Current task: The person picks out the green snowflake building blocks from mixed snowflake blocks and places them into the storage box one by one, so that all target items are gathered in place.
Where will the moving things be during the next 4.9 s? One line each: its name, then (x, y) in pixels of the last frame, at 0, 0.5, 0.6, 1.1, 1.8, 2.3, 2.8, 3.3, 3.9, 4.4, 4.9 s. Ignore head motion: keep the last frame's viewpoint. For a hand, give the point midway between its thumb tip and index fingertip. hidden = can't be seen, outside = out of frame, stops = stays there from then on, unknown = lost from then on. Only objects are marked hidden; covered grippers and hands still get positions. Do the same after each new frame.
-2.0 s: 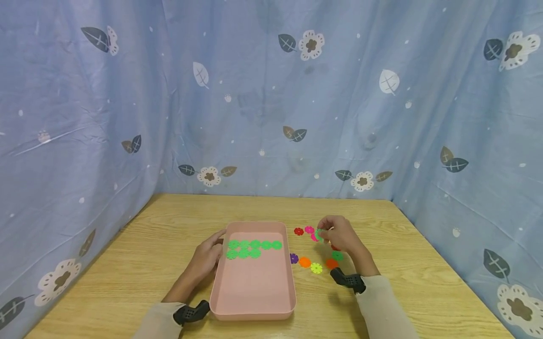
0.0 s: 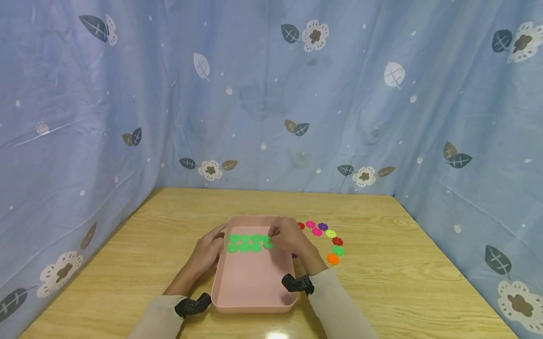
right hand: (272, 240) (273, 246) (273, 247) (272, 247) (274, 234) (303, 222) (322, 231) (340, 244) (341, 252) stops

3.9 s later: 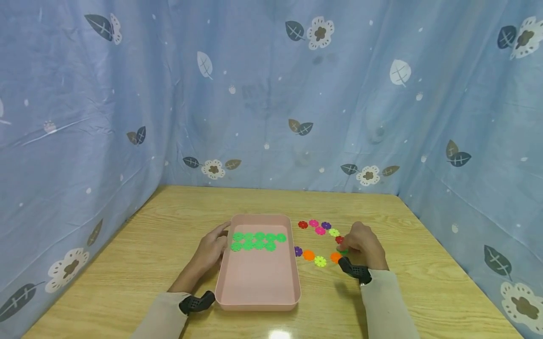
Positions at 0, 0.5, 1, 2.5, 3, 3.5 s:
green snowflake block: (343, 251) (343, 252) (343, 250) (292, 231) (284, 241) (284, 249)
right hand: (345, 251) (345, 252) (345, 248) (295, 229) (283, 239) (281, 245)

